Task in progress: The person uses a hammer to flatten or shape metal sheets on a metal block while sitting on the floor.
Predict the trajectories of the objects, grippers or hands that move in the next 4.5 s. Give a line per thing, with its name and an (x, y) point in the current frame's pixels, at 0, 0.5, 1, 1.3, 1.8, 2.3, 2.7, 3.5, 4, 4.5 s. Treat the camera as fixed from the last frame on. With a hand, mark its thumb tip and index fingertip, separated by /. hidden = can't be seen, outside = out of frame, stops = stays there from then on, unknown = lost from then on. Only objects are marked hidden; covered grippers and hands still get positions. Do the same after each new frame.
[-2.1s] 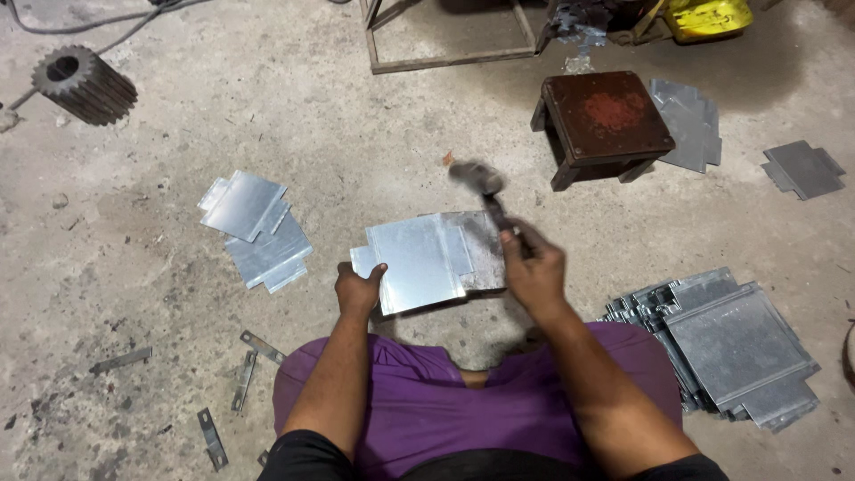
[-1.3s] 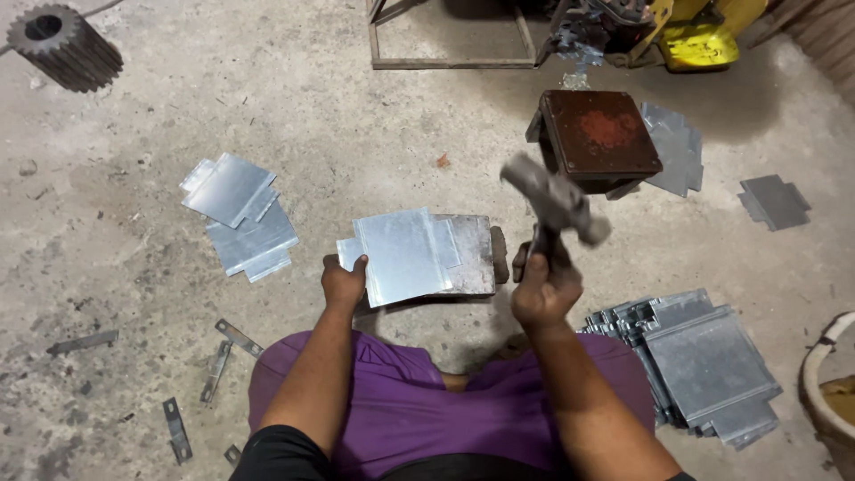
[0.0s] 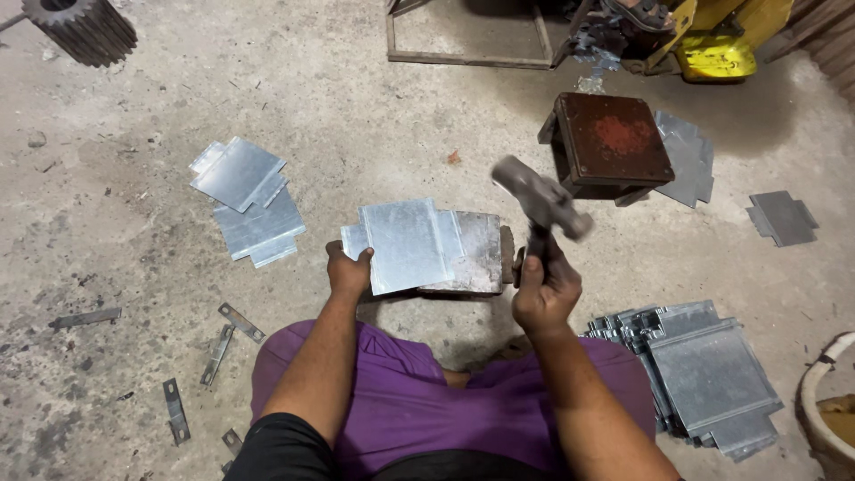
ball-peen hammer: (540, 220) (486, 218) (481, 243) (548, 232) (500, 225) (483, 245) (463, 285) (542, 224) (509, 244) (497, 252)
right hand: (528, 259)/(527, 238) (501, 258)/(503, 239) (490, 270)/(494, 260) (533, 262)/(525, 260) (513, 261)/(510, 242) (493, 278)/(497, 265) (474, 301)/(479, 292) (532, 259)/(534, 245) (508, 274)/(513, 260) (499, 283)/(506, 268)

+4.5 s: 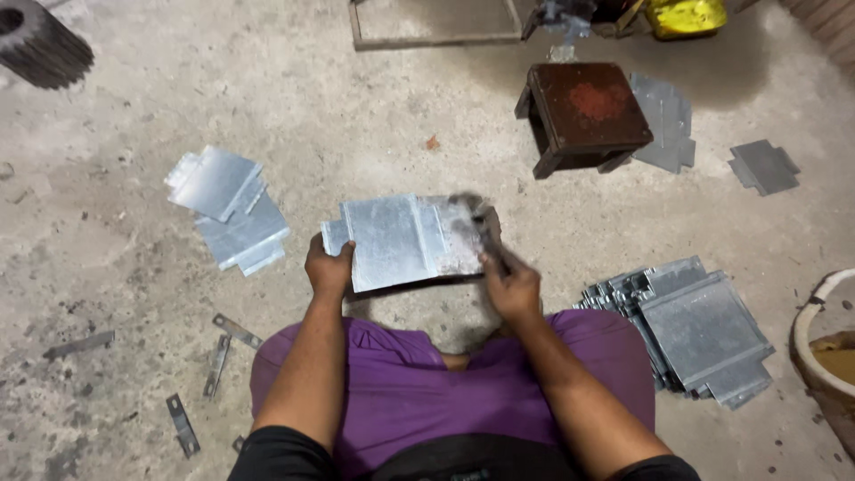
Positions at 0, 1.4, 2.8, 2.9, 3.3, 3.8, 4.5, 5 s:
ball-peen hammer: (482, 231) (471, 237) (484, 191) (489, 205) (486, 193) (482, 186) (473, 225) (484, 235)
right hand: (488, 262)/(494, 247) (470, 262)/(472, 246) (487, 225)/(490, 211) (489, 233)/(492, 218) (490, 228)/(493, 214) (489, 221)/(495, 207) (476, 242)/(483, 233) (490, 249)/(487, 254)

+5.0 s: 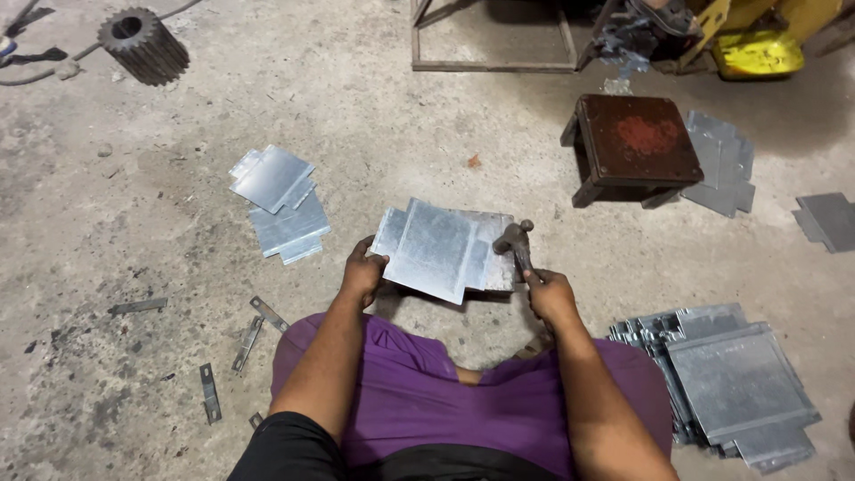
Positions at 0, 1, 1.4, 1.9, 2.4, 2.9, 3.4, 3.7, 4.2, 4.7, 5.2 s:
ball-peen hammer: (521, 257) (543, 245) (544, 244) (536, 226) (507, 244) (513, 235) (521, 228) (501, 240) (512, 235) (508, 233) (520, 236)
notched galvanized metal sheet: (430, 251) (450, 266) (447, 273) (425, 269) (424, 265) (423, 263) (422, 260) (421, 258) (417, 257) stops
left hand: (385, 260)/(379, 240) (416, 281)/(403, 267) (398, 251)/(375, 239) (392, 257)/(370, 249) (391, 252)/(368, 243) (390, 251)/(368, 242) (386, 247)/(365, 240) (384, 243)/(364, 237) (380, 242)/(363, 238) (373, 244)/(356, 242) (369, 241)/(353, 240)
right hand: (526, 271)/(522, 276) (541, 263)/(537, 263) (540, 263)/(539, 262) (535, 260)/(545, 246) (511, 268)/(518, 251) (516, 264)/(525, 246) (518, 258)/(524, 241) (505, 263)/(513, 251) (511, 263)/(516, 252) (507, 264)/(516, 245) (515, 262)/(530, 240)

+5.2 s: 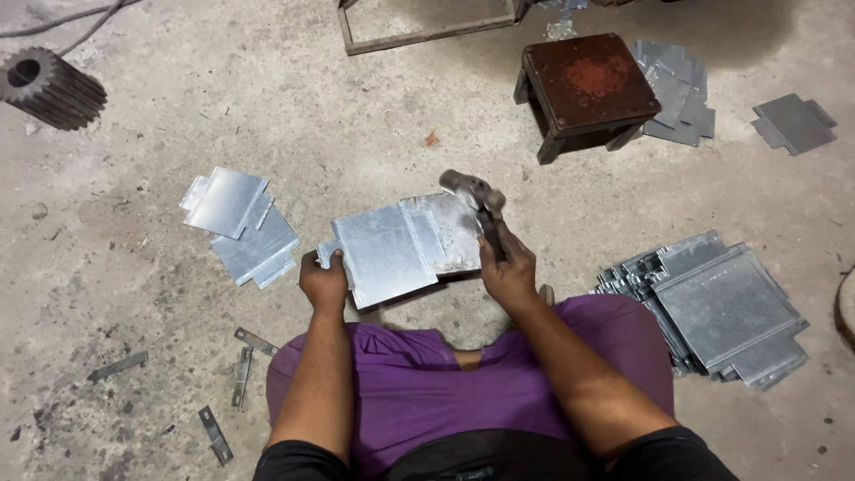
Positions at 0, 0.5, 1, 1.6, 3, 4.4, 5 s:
ball-peen hammer: (484, 216) (478, 226) (457, 241) (459, 242) (515, 233) (486, 208) (463, 267)
notched galvanized metal sheet: (383, 255) (381, 254) (379, 254) (379, 252) (414, 219) (407, 246) (409, 245)
left hand: (337, 252)/(320, 254) (331, 253)/(317, 257) (328, 252)/(314, 256) (327, 247)/(315, 252) (357, 251)/(369, 231) (377, 266)/(341, 246) (377, 264)/(343, 247)
right hand: (484, 244)/(495, 219) (475, 248)/(480, 229) (466, 264)/(470, 245) (472, 266)/(480, 247) (509, 249)/(506, 252) (492, 244)/(493, 220) (476, 289)/(480, 269)

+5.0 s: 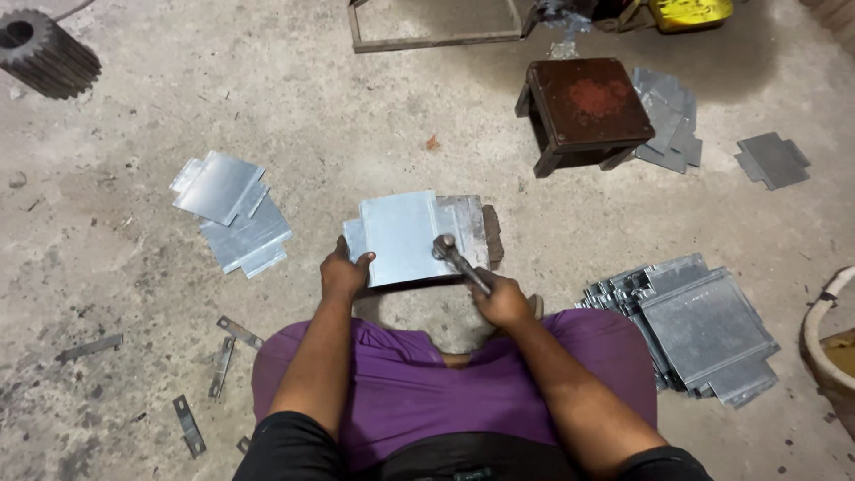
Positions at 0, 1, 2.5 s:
ball-peen hammer: (460, 263) (484, 235) (486, 239)
notched galvanized metal sheet: (406, 238) (427, 277) (408, 260)
left hand: (373, 254)/(339, 235) (386, 266)/(382, 274) (368, 241)/(362, 253)
right hand: (471, 286)/(475, 267) (483, 259)/(493, 243) (483, 256)/(491, 239)

